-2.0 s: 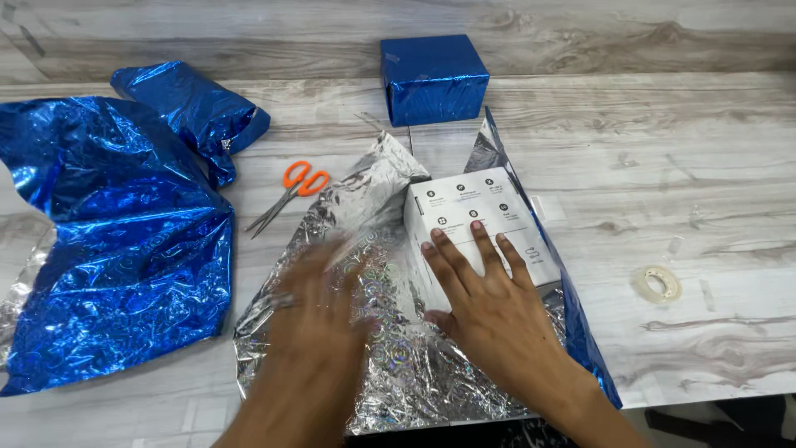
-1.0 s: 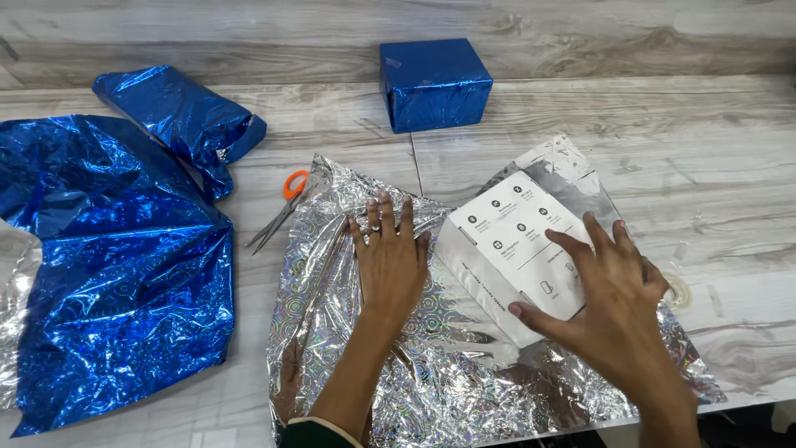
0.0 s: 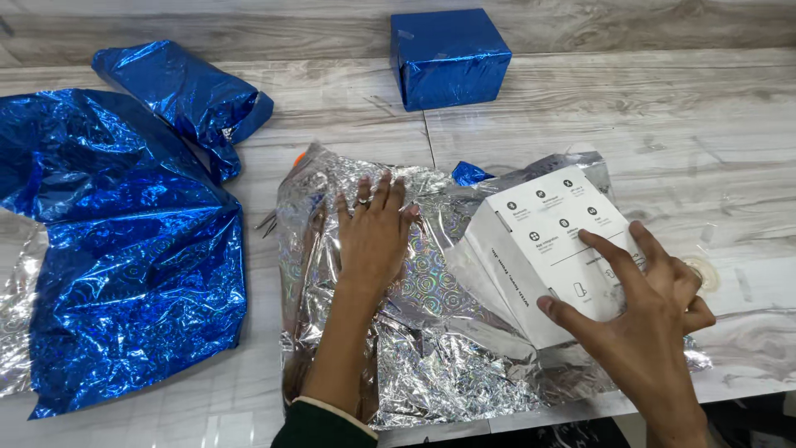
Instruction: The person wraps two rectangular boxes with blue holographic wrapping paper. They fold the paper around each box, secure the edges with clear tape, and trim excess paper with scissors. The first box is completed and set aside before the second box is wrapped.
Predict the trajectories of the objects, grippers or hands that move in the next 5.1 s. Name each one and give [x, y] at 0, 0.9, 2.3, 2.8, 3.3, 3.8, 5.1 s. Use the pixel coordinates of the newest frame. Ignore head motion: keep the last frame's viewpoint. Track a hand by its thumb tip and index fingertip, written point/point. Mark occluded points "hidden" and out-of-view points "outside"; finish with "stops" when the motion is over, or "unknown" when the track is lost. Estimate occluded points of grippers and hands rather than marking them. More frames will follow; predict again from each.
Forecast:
white printed cardboard box: [553, 255] [503, 216] [483, 213] [452, 216] [439, 247] [441, 252] [462, 227]
blue holographic wrapping sheet with silver back: [442, 299] [430, 299] [432, 307] [387, 302] [419, 279] [425, 277] [435, 283]
left hand: [412, 207]/[398, 180] [430, 217]/[413, 186] [497, 264]/[457, 225] [494, 272]/[513, 206] [445, 144]/[429, 120] [474, 191]/[459, 153] [432, 176]/[418, 169]
right hand: [543, 314]/[582, 250] [470, 261]/[523, 211] [558, 198]/[565, 210] [481, 286]/[491, 246] [422, 303]/[444, 244] [432, 317]/[452, 270] [488, 259]/[504, 193]

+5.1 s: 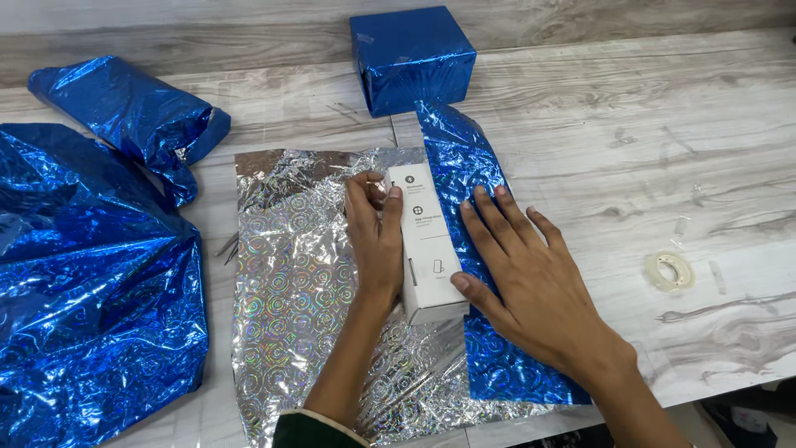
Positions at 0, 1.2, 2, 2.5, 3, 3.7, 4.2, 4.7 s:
white printed cardboard box: [429, 243] [434, 238] [438, 235] [432, 228] [430, 229] [429, 224] [431, 231] [433, 236]
blue holographic wrapping sheet with silver back: [404, 305] [402, 283] [440, 276] [449, 263] [447, 263] [444, 248] [431, 271] [421, 288]
strip of clear tape: hidden hidden hidden hidden hidden [646, 184] [616, 192] [461, 208]
left hand: [395, 190]/[381, 181] [468, 203]/[467, 197] [482, 253]/[462, 186] [477, 257]/[460, 185] [473, 253]/[455, 188] [471, 249]/[454, 186] [476, 258]/[454, 192] [482, 268]/[455, 194]
right hand: [457, 278]/[470, 205] [417, 310]/[459, 249] [665, 218]/[660, 198] [643, 205]/[637, 194] [668, 207]/[638, 191] [643, 185]/[645, 182] [629, 184]/[626, 174] [474, 216]/[464, 203]

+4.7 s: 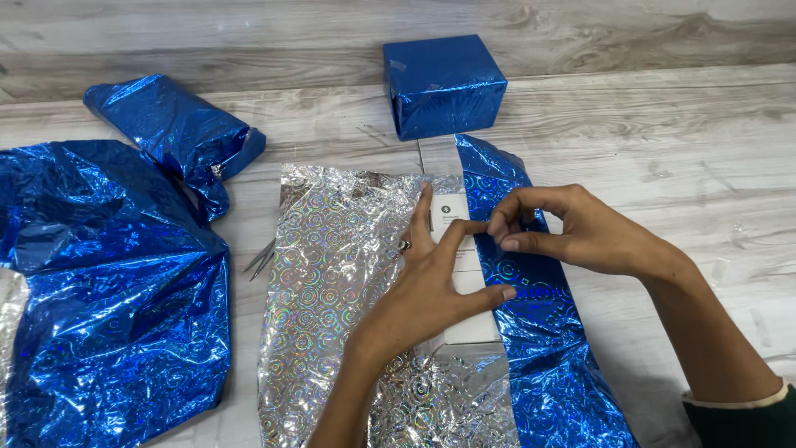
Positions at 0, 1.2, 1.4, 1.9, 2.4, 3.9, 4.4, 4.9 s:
white printed cardboard box: [463, 265] [466, 266] [469, 273] [464, 272] [422, 271] hidden hidden hidden
blue holographic wrapping sheet with silver back: [448, 317] [445, 325] [443, 333] [449, 322] [469, 320] [378, 308] [381, 307] [389, 300]
left hand: [512, 301]/[486, 223] [513, 303]/[470, 208] [509, 302]/[438, 197] [485, 282]/[442, 245] [438, 294]/[406, 242] [326, 298]/[299, 251] [317, 293]/[304, 257] [334, 296]/[329, 289]
right hand: [506, 248]/[495, 234] [507, 247]/[511, 219] [511, 292]/[484, 244] [575, 247]/[553, 223] [471, 250]/[510, 170] [305, 324]/[285, 230] [318, 294]/[336, 196] [350, 277]/[361, 180]

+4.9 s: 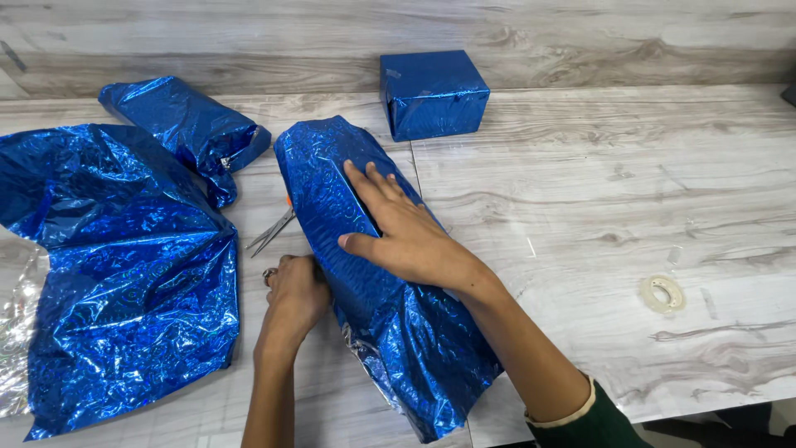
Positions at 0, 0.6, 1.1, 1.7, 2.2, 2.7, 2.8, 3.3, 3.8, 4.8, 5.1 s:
blue holographic wrapping sheet with silver back: [379, 274] [400, 293] [391, 316] [401, 317] [420, 306] [472, 280] [472, 281] [473, 268] [510, 240] [517, 232] [519, 230]
left hand: [329, 276]/[324, 271] [366, 264]/[357, 275] [437, 267]/[417, 252] [422, 254]/[379, 197] [427, 238]/[415, 192] [498, 215]/[471, 170] [500, 233]/[502, 195] [493, 264]/[494, 225] [569, 276]/[544, 214] [579, 281]/[549, 206] [580, 275]/[545, 199]
right hand: [347, 244]/[355, 165] [436, 244]/[416, 209] [474, 299]/[468, 253] [471, 374]/[448, 313] [489, 359]/[453, 324] [540, 335]/[507, 326] [539, 336]/[509, 324] [559, 299]/[554, 286] [681, 175]/[670, 162] [670, 167]/[648, 153] [662, 164]/[658, 161]

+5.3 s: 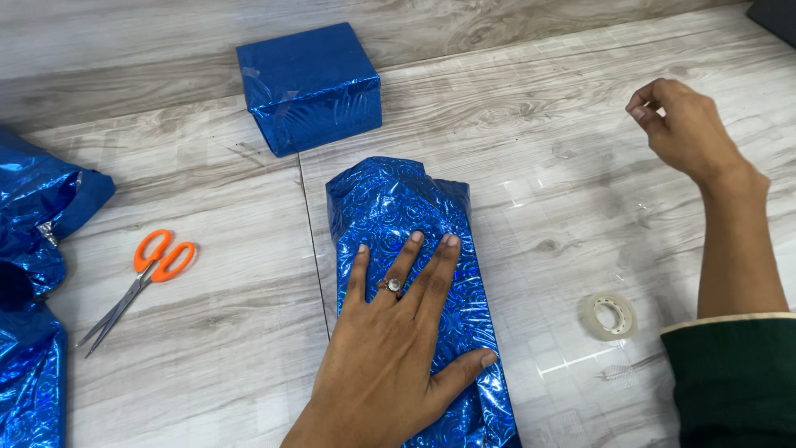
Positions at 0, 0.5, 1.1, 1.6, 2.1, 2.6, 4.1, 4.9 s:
blue holographic wrapping sheet with silver back: [413, 299] [415, 332] [411, 332] [415, 324] [417, 314] [415, 313] [416, 337] [412, 334]
strip of clear tape: [631, 122] [546, 326] [456, 308] [483, 334] [467, 324] [461, 314] hidden [466, 303]
left hand: [492, 358]/[443, 248] [495, 366]/[443, 243] [514, 396]/[444, 259] [514, 399]/[439, 250] [517, 394]/[440, 244] [511, 390]/[447, 261] [512, 390]/[474, 259] outside/[478, 414]
right hand: [634, 114]/[631, 111] [565, 327]/[555, 300] [465, 320]/[470, 304] [510, 322]/[504, 304] [494, 305]/[502, 301] [462, 305]/[484, 272] [501, 280]/[483, 267] [490, 297]/[485, 278]

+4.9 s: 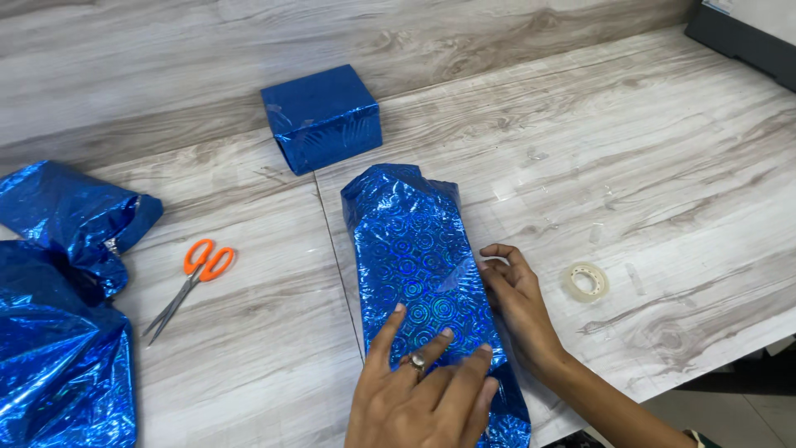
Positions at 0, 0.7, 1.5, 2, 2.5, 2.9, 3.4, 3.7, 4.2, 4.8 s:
white printed cardboard box: hidden hidden hidden [208, 329] [304, 284] [281, 299] [263, 345] [265, 343] [260, 334] [293, 328]
blue holographic wrapping sheet with silver back: [420, 292] [357, 351] [301, 388] [246, 327] [325, 326] [318, 335] [309, 356] [305, 349] [297, 346] [322, 360]
strip of clear tape: [463, 271] [394, 314] [364, 328] hidden hidden hidden hidden hidden hidden hidden
left hand: [491, 373]/[476, 337] [298, 335]/[292, 264] [227, 403]/[249, 359] [79, 443]/[166, 341] [327, 427]/[206, 311] outside/[156, 388] [352, 425]/outside [382, 422]/outside [372, 432]/outside [362, 431]/outside
right hand: [482, 262]/[477, 250] [426, 331]/[430, 281] [379, 418]/[369, 373] [356, 431]/[431, 259] [388, 405]/[466, 250] [408, 316]/[450, 210] [426, 307]/[444, 244] [344, 329]/[326, 271] [350, 319]/[321, 293] [418, 235]/[419, 199]

